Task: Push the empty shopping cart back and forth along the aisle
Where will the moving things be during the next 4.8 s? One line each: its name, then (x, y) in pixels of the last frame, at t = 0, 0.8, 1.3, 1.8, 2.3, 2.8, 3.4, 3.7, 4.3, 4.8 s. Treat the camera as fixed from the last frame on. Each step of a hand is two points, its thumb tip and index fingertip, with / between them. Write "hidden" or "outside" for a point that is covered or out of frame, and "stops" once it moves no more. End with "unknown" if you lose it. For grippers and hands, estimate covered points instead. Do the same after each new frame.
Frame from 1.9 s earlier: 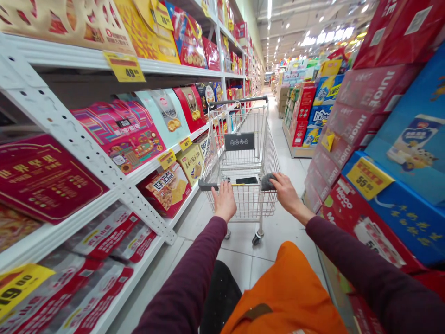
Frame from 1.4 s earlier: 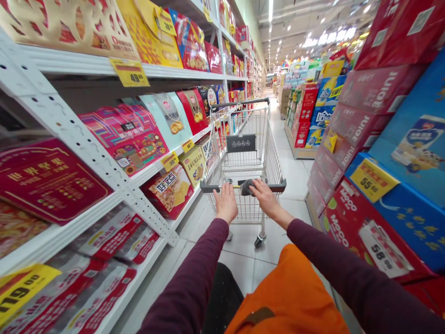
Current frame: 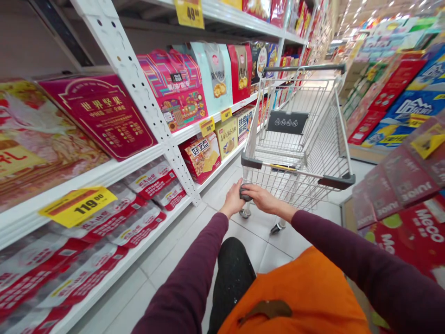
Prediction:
metal wire shopping cart: (289, 150) (291, 151) (293, 150) (296, 150) (298, 149) (300, 150) (302, 148) (299, 147) (299, 149) (296, 149)
gray cleaning cloth: (245, 192) (255, 175) (266, 175) (272, 175) (287, 175) (302, 180) (320, 187) (320, 198) (305, 194) (293, 191)
left hand: (245, 201)/(246, 183) (249, 197)/(240, 187) (254, 200)/(246, 184) (264, 204)/(258, 183) (280, 204)/(276, 183) (290, 209)/(286, 186) (308, 214)/(306, 190) (310, 219)/(308, 196) (292, 213)/(290, 190) (276, 209)/(271, 187)
right hand: (252, 195)/(241, 194) (252, 186)/(245, 186) (263, 187)/(255, 185) (275, 185)/(264, 182) (288, 184)/(277, 179) (305, 190)/(293, 185) (327, 197)/(313, 191) (325, 208)/(312, 204) (307, 203)/(296, 200) (291, 201)/(283, 199)

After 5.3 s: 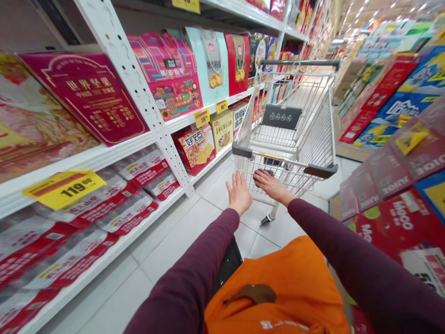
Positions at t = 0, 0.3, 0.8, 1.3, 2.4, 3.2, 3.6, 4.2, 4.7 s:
metal wire shopping cart: (282, 142) (280, 143) (280, 143) (282, 143) (285, 139) (285, 140) (285, 139) (285, 138) (293, 143)
gray cleaning cloth: (262, 176) (246, 159) (245, 166) (257, 171) (275, 170) (297, 188) (303, 189) (292, 163) (318, 170)
left hand: (246, 195)/(242, 175) (241, 193)/(236, 172) (238, 192)/(234, 173) (247, 193)/(245, 173) (270, 196)/(268, 173) (283, 200)/(281, 178) (285, 198)/(284, 177) (250, 165)/(253, 147) (271, 170)/(275, 158)
right hand: (259, 185)/(253, 184) (249, 169)/(239, 167) (245, 176)/(237, 174) (260, 179)/(252, 177) (272, 182)/(264, 179) (299, 197)/(291, 195) (309, 197)/(297, 194) (298, 173)/(287, 168) (323, 180)/(312, 176)

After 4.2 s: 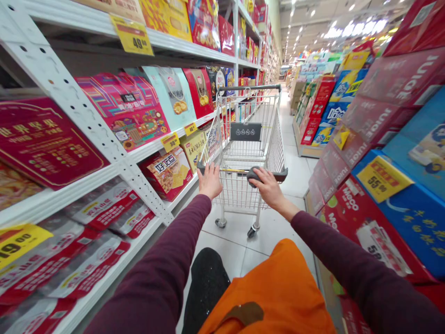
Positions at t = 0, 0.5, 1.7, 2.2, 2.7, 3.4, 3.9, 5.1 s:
metal wire shopping cart: (244, 155) (251, 158) (261, 155) (262, 151) (263, 151) (254, 155) (247, 154) (242, 156)
gray cleaning cloth: (254, 175) (277, 177) (249, 177) (249, 176) (285, 175) (296, 180) (288, 182) (279, 169)
left hand: (218, 183)/(219, 167) (236, 185)/(238, 173) (236, 188)/(241, 169) (240, 173)/(245, 169) (255, 178)/(256, 172) (252, 176)/(258, 161) (262, 184)/(267, 164) (256, 176)/(258, 158)
right hand: (261, 183)/(251, 180) (283, 185)/(274, 183) (258, 185)/(247, 179) (254, 184)/(244, 177) (289, 180)/(282, 173) (301, 186)/(293, 179) (288, 186)/(282, 177) (284, 174)/(277, 164)

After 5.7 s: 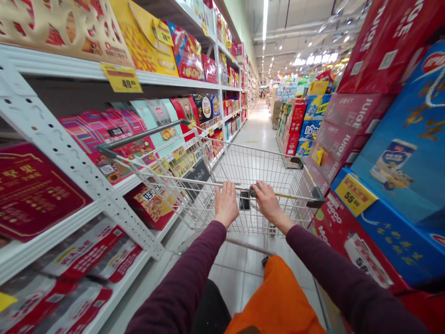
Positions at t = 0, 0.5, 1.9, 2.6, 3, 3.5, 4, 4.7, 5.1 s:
metal wire shopping cart: (229, 186) (221, 189) (221, 188) (216, 188) (215, 185) (216, 188) (209, 187) (215, 186) (219, 184)
gray cleaning cloth: (254, 191) (246, 191) (207, 189) (158, 186) (214, 187) (220, 189) (228, 189) (248, 192) (288, 193)
left hand: (232, 203)/(232, 184) (216, 210)/(214, 187) (204, 190)/(209, 183) (153, 190)/(158, 180) (214, 193)/(221, 185) (221, 195)/(228, 185) (228, 202)/(229, 181) (215, 206)/(221, 186) (216, 203)/(221, 183)
right hand: (259, 195)/(252, 186) (250, 195)/(244, 186) (252, 204)/(246, 193) (259, 205)/(255, 193) (263, 205)/(259, 190) (259, 206)/(254, 188) (229, 193)/(225, 181) (248, 197)/(245, 187) (293, 196)/(284, 188)

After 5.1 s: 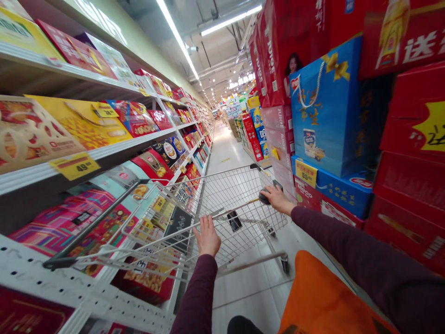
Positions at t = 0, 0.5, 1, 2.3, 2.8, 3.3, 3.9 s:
gray cleaning cloth: (265, 197) (269, 193) (259, 198) (246, 203) (250, 202) (249, 205) (238, 210)
left hand: (211, 237)/(209, 217) (212, 235)/(208, 216) (213, 237)/(208, 217) (220, 233)/(218, 214) (232, 224)/(228, 206) (250, 208)/(249, 197) (237, 214)/(236, 205)
right hand: (269, 197)/(260, 194) (272, 193)/(264, 190) (266, 199)/(255, 194) (251, 201)/(242, 197) (257, 205)/(248, 196) (255, 214)/(245, 196) (251, 218)/(240, 212)

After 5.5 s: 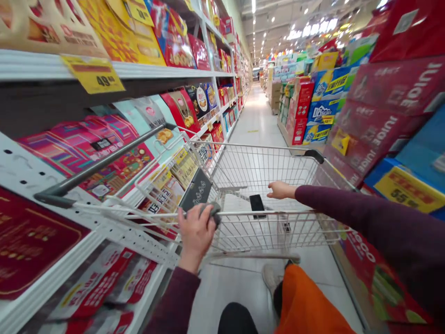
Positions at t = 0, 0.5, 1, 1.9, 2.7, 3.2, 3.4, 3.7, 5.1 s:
metal wire shopping cart: (236, 197) (214, 189) (219, 187) (216, 189) (230, 195) (243, 207) (242, 212) (237, 214) (256, 210)
gray cleaning cloth: (209, 214) (200, 218) (184, 216) (183, 216) (202, 216) (238, 216) (233, 219) (287, 222) (307, 210)
left hand: (208, 218)/(211, 207) (201, 225)/(209, 212) (184, 227)/(189, 208) (185, 227)/(189, 209) (203, 222)/(208, 211) (240, 226)/(235, 203) (228, 231)/(222, 207) (225, 229)/(218, 208) (262, 225)/(249, 200)
right hand: (268, 195)/(269, 189) (250, 208)/(257, 197) (254, 211)/(261, 199) (258, 214)/(264, 204) (269, 189)/(270, 181) (240, 229)/(232, 209) (246, 224)/(238, 214) (300, 221)/(288, 210) (309, 214)/(298, 204)

